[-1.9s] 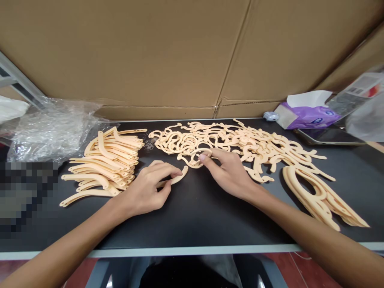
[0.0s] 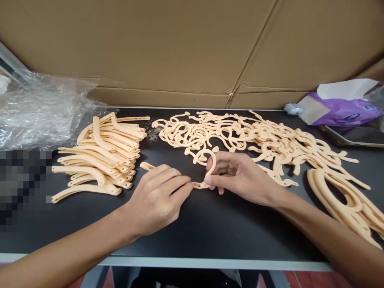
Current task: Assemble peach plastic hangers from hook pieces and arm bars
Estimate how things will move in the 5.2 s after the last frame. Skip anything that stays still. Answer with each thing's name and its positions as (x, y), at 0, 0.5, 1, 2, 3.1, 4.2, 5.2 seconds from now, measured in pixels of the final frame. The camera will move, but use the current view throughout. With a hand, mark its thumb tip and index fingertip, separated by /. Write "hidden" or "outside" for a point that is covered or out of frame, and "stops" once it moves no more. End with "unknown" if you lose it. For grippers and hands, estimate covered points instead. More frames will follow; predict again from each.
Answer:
peach hanger arm bar: (170, 176) (168, 176) (168, 177) (172, 179) (176, 171) (174, 165) (167, 164)
peach hanger hook: (212, 160) (209, 161) (209, 162) (222, 156) (228, 150) (233, 145) (201, 139)
peach hanger arm bar: hidden hidden hidden hidden hidden (205, 189) (216, 163)
left hand: (187, 186)/(193, 188) (185, 185)/(191, 189) (185, 186)/(192, 191) (189, 187)/(199, 180) (111, 168)/(121, 161) (199, 172)/(202, 161) (188, 163)/(194, 156)
right hand: (204, 184)/(211, 176) (203, 183)/(209, 178) (202, 181)/(206, 180) (203, 179)/(213, 175) (207, 169)/(216, 169) (216, 163)/(217, 165) (214, 161)/(206, 164)

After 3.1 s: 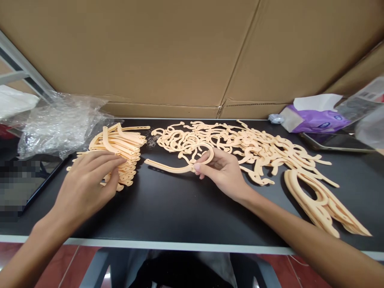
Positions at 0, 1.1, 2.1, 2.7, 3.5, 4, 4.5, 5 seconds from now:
peach hanger arm bar: (169, 169) (167, 163) (162, 163) (158, 166) (162, 172) (171, 176) (170, 175) (173, 175)
peach hanger hook: (209, 152) (212, 147) (190, 144) (183, 134) (203, 158) (202, 172) (204, 167) (200, 157)
peach hanger arm bar: hidden (192, 183) (203, 164) (209, 148) (237, 151) (227, 153) stops
left hand: (118, 167)/(126, 161) (187, 170)/(189, 160) (179, 163)/(184, 157) (178, 160)/(179, 162) (189, 175)/(192, 169) (194, 183)/(198, 176) (191, 178)/(193, 176) (189, 172)/(190, 171)
right hand: (193, 167)/(201, 168) (198, 161)/(201, 163) (201, 162)/(196, 165) (216, 147)/(208, 142) (208, 156)/(208, 160) (203, 155)/(203, 155) (200, 158)/(203, 157) (204, 160)/(207, 161)

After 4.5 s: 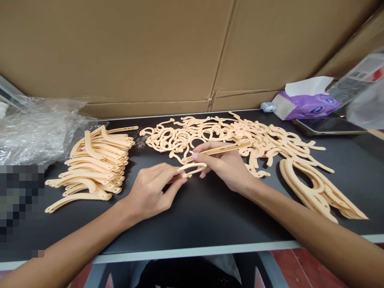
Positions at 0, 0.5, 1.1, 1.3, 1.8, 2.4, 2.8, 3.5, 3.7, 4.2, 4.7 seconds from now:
peach hanger hook: (196, 166) (190, 156) (190, 155) (190, 156) (190, 158) (175, 160) (174, 161) (175, 174) (175, 173) (175, 167) (175, 167)
peach hanger arm bar: (218, 150) (221, 150) (221, 149) (221, 151) (215, 143) (212, 147) (214, 145) (219, 153) (219, 153) (214, 150) (213, 150)
right hand: (190, 158)/(193, 156) (194, 160)/(197, 160) (199, 160)/(202, 162) (198, 162)/(200, 163) (188, 159)/(193, 159) (187, 159)/(191, 162) (191, 155)/(194, 159) (192, 161)/(193, 167) stops

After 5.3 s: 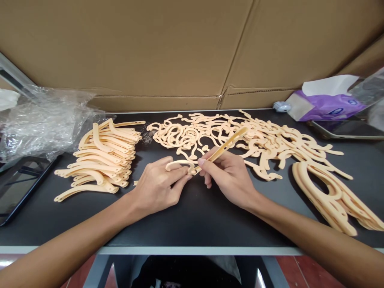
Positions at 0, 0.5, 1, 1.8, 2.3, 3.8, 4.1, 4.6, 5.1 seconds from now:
peach hanger arm bar: (163, 179) (163, 179) (163, 177) (162, 170) (165, 167) (166, 171) stops
peach hanger hook: (182, 162) (182, 162) (183, 154) (194, 138) (198, 134) (195, 138) stops
peach hanger arm bar: (222, 149) (225, 150) (223, 151) (212, 173) (216, 168) (217, 172) stops
left hand: (189, 175)/(188, 180) (188, 174)/(189, 180) (188, 173)/(190, 173) (186, 167)/(189, 161) (184, 166)/(188, 161) (184, 230)/(202, 202) (183, 229)/(203, 203) (183, 229)/(203, 202) (190, 187)/(210, 181)
right hand: (198, 160)/(200, 165) (197, 160)/(201, 165) (198, 158)/(204, 166) (221, 142)/(223, 150) (202, 165)/(212, 173) (213, 217)/(202, 191) (213, 217)/(202, 190) (212, 219)/(202, 191) (214, 219)/(205, 192)

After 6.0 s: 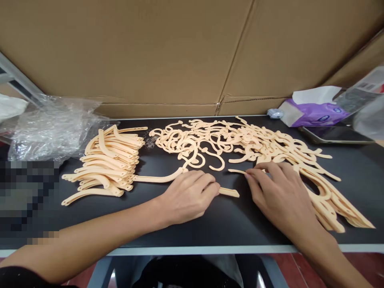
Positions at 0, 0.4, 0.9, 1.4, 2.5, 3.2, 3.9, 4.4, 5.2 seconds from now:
peach hanger arm bar: (158, 179) (155, 179) (150, 176) (147, 178) stops
peach hanger hook: (193, 149) (191, 149) (181, 149) (177, 153) stops
peach hanger arm bar: (213, 189) (212, 185) (201, 177) (198, 177) (198, 178) (197, 179) stops
small peach hanger end piece: (249, 174) (265, 147) (259, 149) (241, 159) (240, 176) (242, 183) stops
left hand: (213, 188)/(214, 189) (210, 186)/(212, 187) (203, 182)/(203, 183) (204, 181)/(203, 182) (206, 181)/(202, 184) (207, 182)/(204, 186) (203, 184)/(205, 189) stops
right hand: (249, 174)/(249, 172) (261, 158)/(257, 159) (232, 154)/(240, 157) (223, 168)/(226, 165) (230, 177)/(229, 182) (232, 181)/(239, 193) (229, 184)/(236, 194) (231, 184)/(238, 194) (230, 184)/(240, 196)

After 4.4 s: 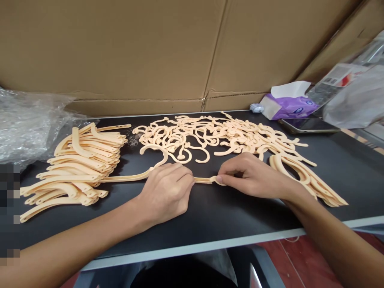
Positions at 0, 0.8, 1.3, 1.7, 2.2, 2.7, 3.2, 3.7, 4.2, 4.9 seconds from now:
peach hanger arm bar: (128, 178) (128, 177) (127, 178) (127, 180) (127, 178) (124, 178) (127, 174) (136, 143) (106, 148) (152, 92)
peach hanger hook: (160, 150) (160, 148) (160, 149) (160, 147) (159, 148) (154, 151) (154, 151) (169, 92) (180, 101) (215, 112)
peach hanger arm bar: (185, 178) (185, 178) (184, 178) (184, 178) (184, 177) (183, 176) (185, 168) (197, 147) (179, 161) (159, 158)
small peach hanger end piece: (228, 178) (228, 179) (227, 179) (227, 180) hidden hidden hidden (243, 160) (217, 182) (160, 232)
left hand: (190, 180)/(192, 185) (190, 178)/(193, 185) (189, 179)/(192, 184) (191, 178)/(193, 184) (190, 178)/(189, 187) (187, 177)/(195, 177) (188, 177)/(201, 169) (191, 181)/(202, 174) (193, 168)/(191, 161) (173, 154)/(166, 163)
right hand: (218, 178)/(225, 187) (216, 178)/(227, 189) (217, 178)/(229, 189) (215, 176)/(226, 187) (220, 177)/(227, 189) (217, 177)/(223, 186) (221, 167)/(222, 175) (230, 156)/(229, 162) (214, 173)/(211, 174) (219, 187)/(208, 183)

